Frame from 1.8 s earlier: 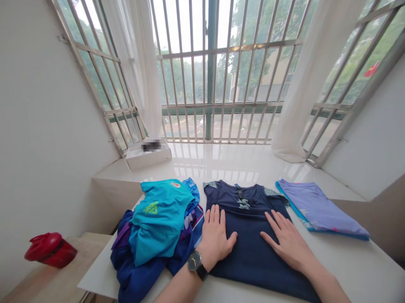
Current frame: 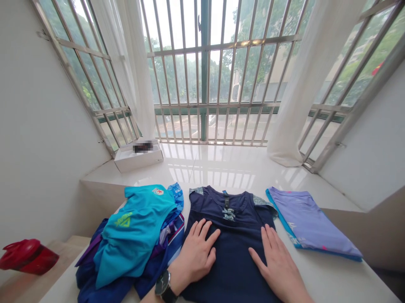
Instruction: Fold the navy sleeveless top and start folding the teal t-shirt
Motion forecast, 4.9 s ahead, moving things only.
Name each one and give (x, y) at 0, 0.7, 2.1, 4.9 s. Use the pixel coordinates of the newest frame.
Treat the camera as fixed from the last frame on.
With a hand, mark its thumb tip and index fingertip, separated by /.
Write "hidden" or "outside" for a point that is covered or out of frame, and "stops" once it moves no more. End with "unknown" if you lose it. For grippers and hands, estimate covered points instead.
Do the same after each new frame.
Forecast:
navy sleeveless top: (233, 244) (233, 244) (233, 244) outside
left hand: (215, 249)/(221, 230) (221, 254)/(217, 226) (218, 248)/(213, 222) outside
right hand: (251, 249)/(261, 227) (252, 246)/(262, 227) (254, 248)/(262, 228) outside

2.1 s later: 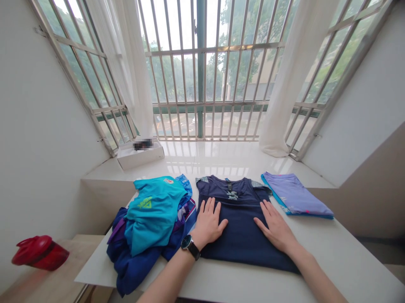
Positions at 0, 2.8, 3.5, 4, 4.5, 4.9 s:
navy sleeveless top: (240, 223) (247, 268) (244, 230) stops
left hand: (228, 220)/(220, 203) (193, 289)/(198, 286) (209, 202)/(206, 203) (207, 207)/(202, 209) stops
right hand: (256, 220)/(261, 205) outside (282, 220)/(283, 225) stops

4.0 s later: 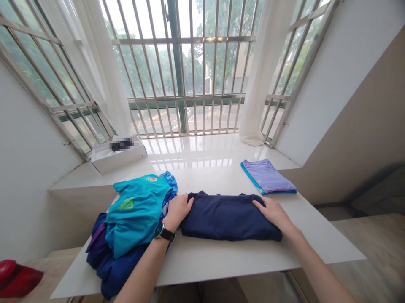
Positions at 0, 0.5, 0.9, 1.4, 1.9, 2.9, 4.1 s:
left hand: (192, 198)/(187, 201) (192, 198)/(187, 201) (191, 198)/(187, 200) (192, 197)/(187, 198) (195, 198)/(192, 199) (214, 209)/(209, 196) unknown
right hand: (254, 200)/(256, 204) (255, 200)/(258, 205) (255, 199)/(258, 205) (255, 199)/(258, 205) (251, 199)/(255, 199) (234, 213)/(237, 198) unknown

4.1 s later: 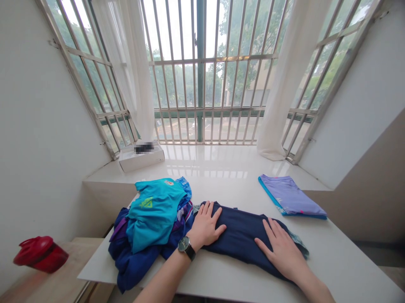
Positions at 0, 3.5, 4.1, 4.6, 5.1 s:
navy sleeveless top: hidden (235, 239) (228, 248) (228, 236) (222, 205)

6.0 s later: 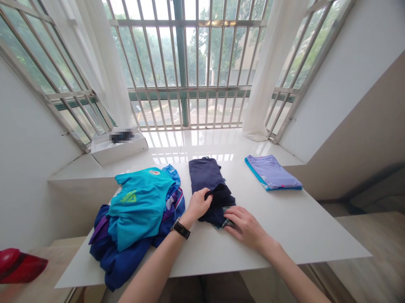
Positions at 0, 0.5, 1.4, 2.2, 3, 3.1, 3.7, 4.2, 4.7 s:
navy sleeveless top: (209, 188) (208, 183) (210, 186) (212, 187) (226, 206) (229, 210) (223, 210) (221, 207) (221, 207)
left hand: (210, 195)/(213, 195) (210, 201)/(218, 204) (218, 231)/(224, 215) (232, 229)/(230, 206) (230, 216)/(218, 194) (235, 226)/(221, 200) (236, 256)/(241, 236) (202, 258)/(205, 247) (214, 262)/(215, 258)
right hand: (228, 226)/(223, 218) (222, 203)/(222, 207) (235, 219)/(227, 217) (240, 216)/(231, 214) (244, 236)/(243, 222) (253, 225)/(250, 217) (220, 187)/(217, 178) (223, 250)/(215, 236) (227, 226)/(222, 227)

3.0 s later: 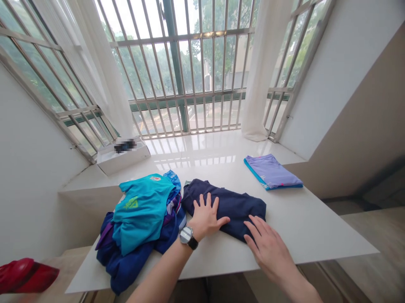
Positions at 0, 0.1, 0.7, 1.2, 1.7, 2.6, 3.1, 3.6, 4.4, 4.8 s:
navy sleeveless top: (225, 209) (228, 212) (222, 213) (219, 209) (219, 209) (221, 207) (222, 205) (221, 211) (224, 243) (223, 229)
left hand: (229, 218)/(217, 197) (233, 228)/(220, 203) (234, 257)/(238, 237) (201, 261)/(204, 250) (214, 264)/(215, 261) (211, 233)/(211, 238) (204, 230)/(206, 230) (225, 273)/(222, 233) (211, 275)/(217, 268) (215, 203)/(215, 203)
right hand: (243, 238)/(243, 224) (253, 226)/(249, 219) (219, 190)/(215, 181) (222, 253)/(214, 238) (225, 228)/(221, 229) (231, 220)/(230, 223) (227, 245)/(216, 241) (233, 271)/(224, 234) (251, 287)/(236, 271) (237, 224)/(234, 216)

